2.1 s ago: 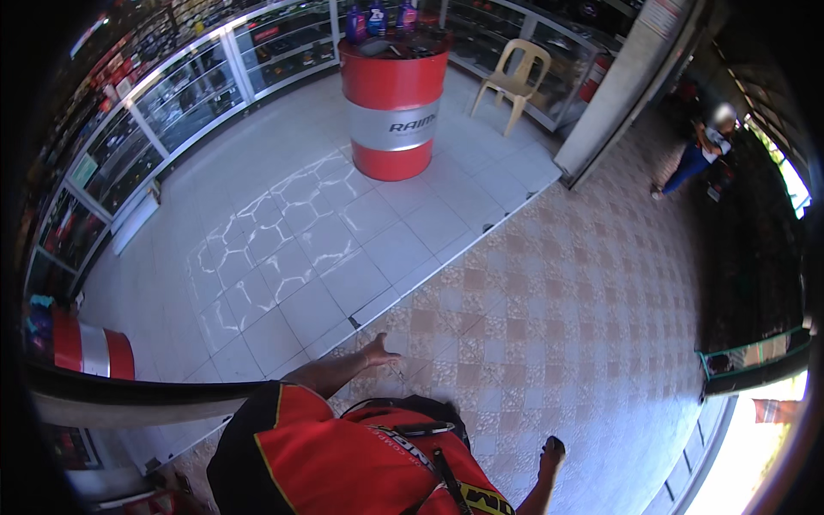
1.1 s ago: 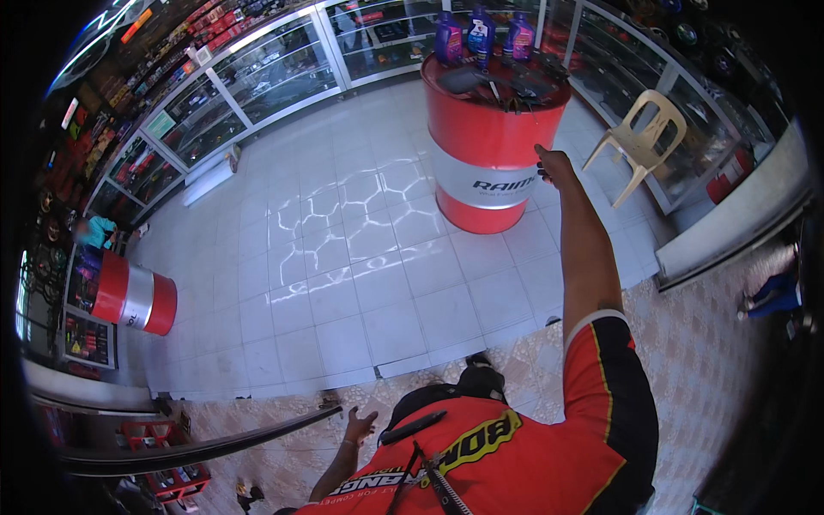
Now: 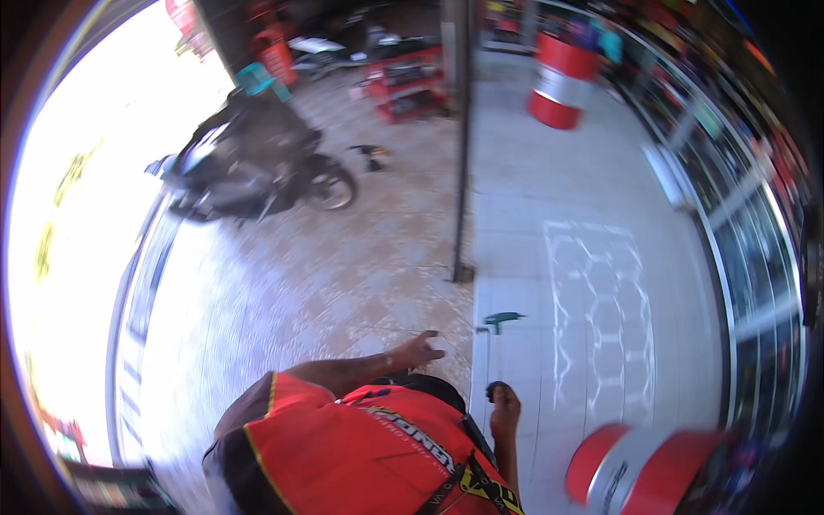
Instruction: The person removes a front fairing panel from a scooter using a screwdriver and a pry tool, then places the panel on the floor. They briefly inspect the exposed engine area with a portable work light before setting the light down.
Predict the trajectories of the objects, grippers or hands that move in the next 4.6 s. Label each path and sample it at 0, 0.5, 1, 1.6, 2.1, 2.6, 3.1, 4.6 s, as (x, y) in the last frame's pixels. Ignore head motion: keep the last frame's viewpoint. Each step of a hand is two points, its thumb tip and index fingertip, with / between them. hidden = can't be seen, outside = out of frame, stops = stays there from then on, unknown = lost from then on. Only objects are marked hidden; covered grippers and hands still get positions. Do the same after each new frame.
green T-handle wrench: (500, 332) (331, 224) (324, 158) (302, 91) (279, 82) (277, 88) stops
short screwdriver: (494, 389) (364, 250) hidden hidden hidden hidden hidden hidden
left hand: (444, 354)/(436, 337) (350, 244)/(357, 246) (326, 183)/(327, 179) (288, 112)/(288, 109) (264, 99)/(266, 95) (264, 104)/(266, 100) stops
right hand: (500, 388)/(490, 389) (357, 250)/(363, 245) (309, 156)/(311, 162) (296, 90)/(299, 94) (273, 79)/(277, 79) (270, 84)/(275, 84) stops

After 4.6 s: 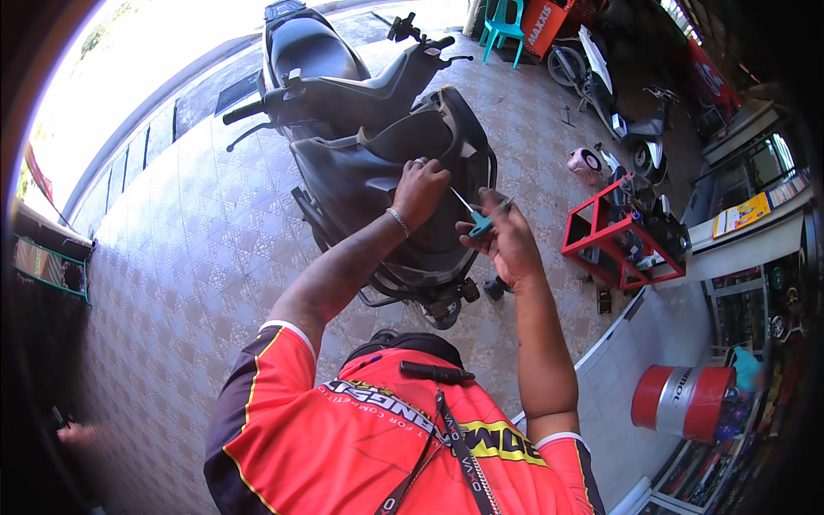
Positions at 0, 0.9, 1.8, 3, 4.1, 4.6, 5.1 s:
black scooter fairing panel: (431, 216) (431, 216) (431, 216) (431, 216) (446, 225) (456, 257) (490, 330)
green T-handle wrench: (474, 219) (507, 209) (511, 221) hidden hidden (581, 289) hidden
short screwdriver: hidden (469, 188) hidden (470, 182) (455, 141) (591, 255) hidden
left hand: (444, 186)/(444, 182) (444, 188)/(447, 184) (446, 192)/(449, 186) (443, 187)/(446, 182) (456, 183)/(445, 173) (473, 225)/(466, 218) (490, 322)/(489, 314)
right hand: (490, 201)/(483, 192) (473, 199)/(484, 197) (474, 207)/(475, 209) (472, 189)/(481, 184) (466, 165)/(458, 157) (584, 250)/(583, 249) (434, 473)/(430, 476)

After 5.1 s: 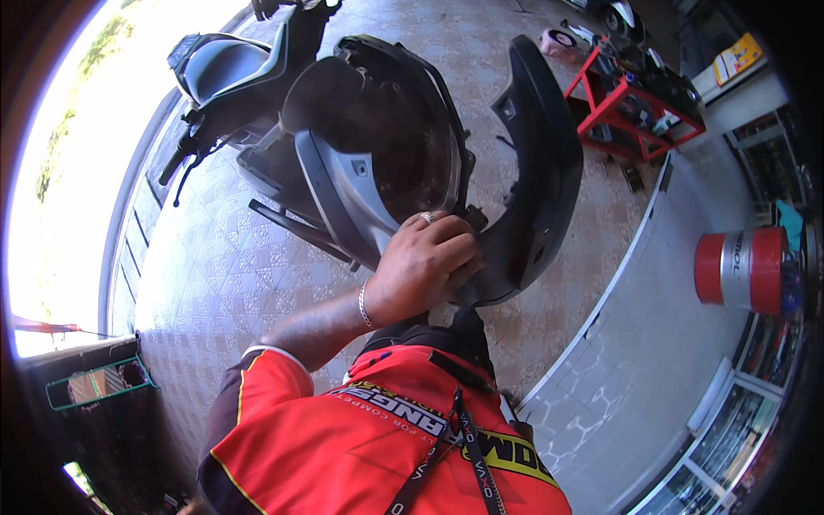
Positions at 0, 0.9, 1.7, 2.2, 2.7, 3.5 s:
black scooter fairing panel: (496, 264) (466, 483) (461, 466) (446, 440) (449, 470) outside
green T-handle wrench: hidden hidden (460, 478) (449, 481) (439, 483) hidden
short screwdriver: hidden hidden hidden hidden (464, 477) (348, 503)
left hand: (475, 264)/(466, 256) (462, 474)/(462, 470) (456, 453)/(455, 448) (440, 422)/(439, 417) (447, 450)/(442, 443) outside
right hand: (511, 416)/(509, 420) (454, 475)/(452, 476) (474, 453)/(476, 450) (450, 469)/(449, 469) (453, 459)/(454, 457) (349, 498)/(343, 495)

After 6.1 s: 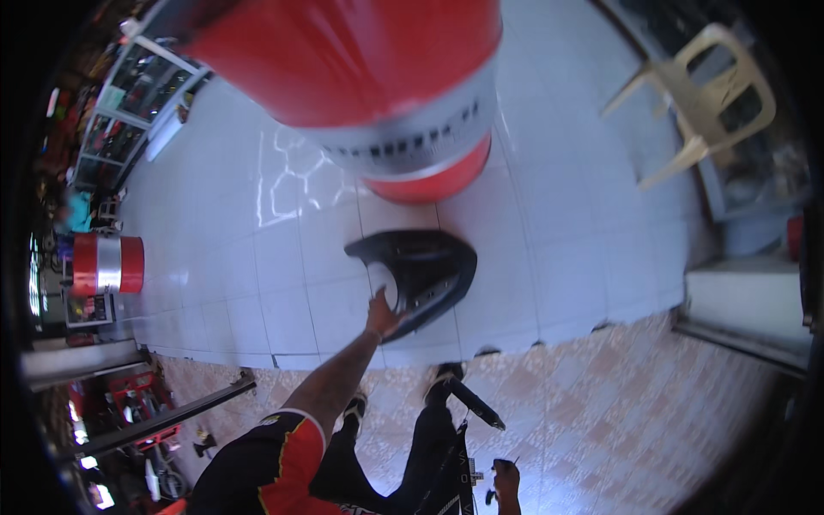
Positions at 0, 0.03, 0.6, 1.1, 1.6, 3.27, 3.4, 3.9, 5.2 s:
green T-handle wrench: (491, 494) (493, 484) hidden hidden hidden (69, 362) (108, 392) (200, 413) (303, 409)
left hand: (407, 311)/(383, 284) (408, 318)/(387, 294) outside outside unknown

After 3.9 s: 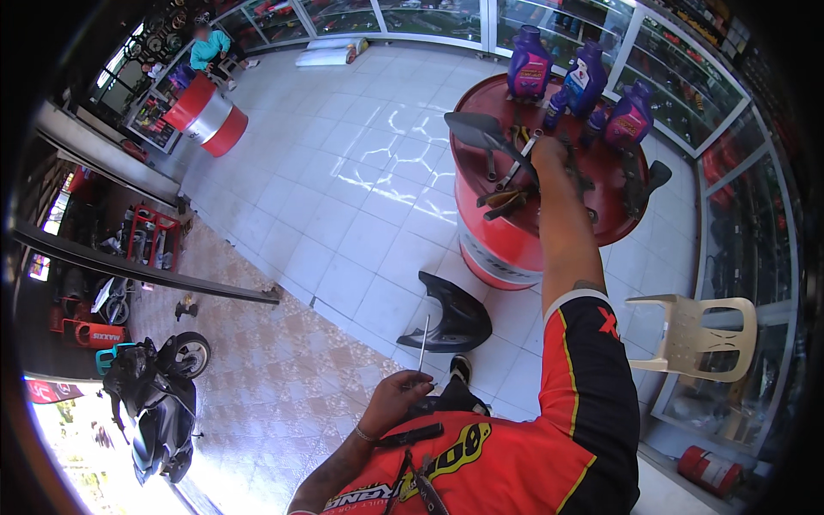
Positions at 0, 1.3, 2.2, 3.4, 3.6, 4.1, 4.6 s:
green T-handle wrench: (421, 363) (455, 375) (608, 217) hidden hidden hidden hidden
short screwdriver: hidden hidden hidden (452, 506) outside outside hidden
left hand: (429, 386)/(431, 383) (451, 394)/(450, 372) (401, 397)/(374, 372) (424, 503)/(431, 499) outside outside outside
right hand: (540, 151)/(542, 148) (505, 357)/(508, 354) (591, 249)/(589, 254) (436, 512)/(439, 505) outside outside outside

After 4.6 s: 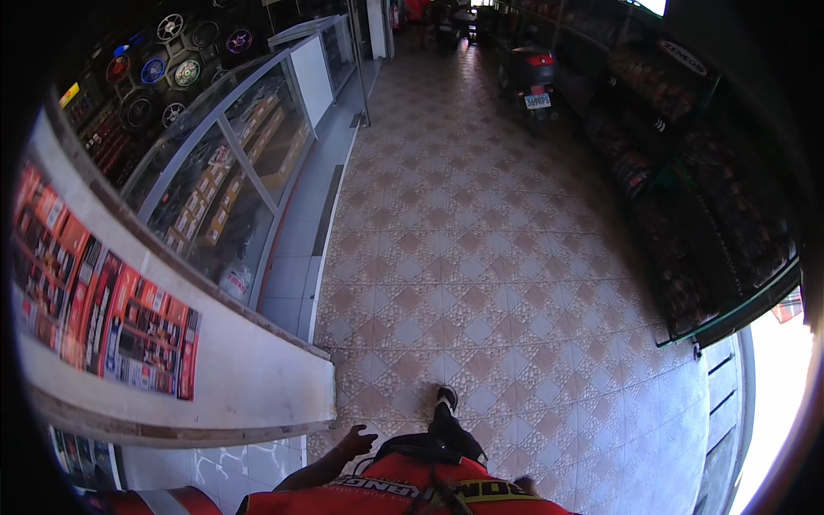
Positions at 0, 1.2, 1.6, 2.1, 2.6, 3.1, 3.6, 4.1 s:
short screwdriver: hidden hidden (486, 93) (467, 57) (454, 34) (447, 50) (443, 28) hidden
left hand: (374, 436)/(372, 426) (418, 177)/(402, 180) (432, 127)/(419, 129) (428, 97)/(417, 106) (432, 79)/(424, 80) (429, 63)/(422, 67) (435, 47)/(428, 50) (443, 45)/(438, 48)
right hand: (509, 488)/(512, 487) (508, 180)/(512, 185) (483, 93)/(486, 95) (497, 126)/(500, 131) (454, 33)/(454, 34) (449, 50)/(449, 51) (443, 28)/(443, 29) (483, 54)/(484, 56)

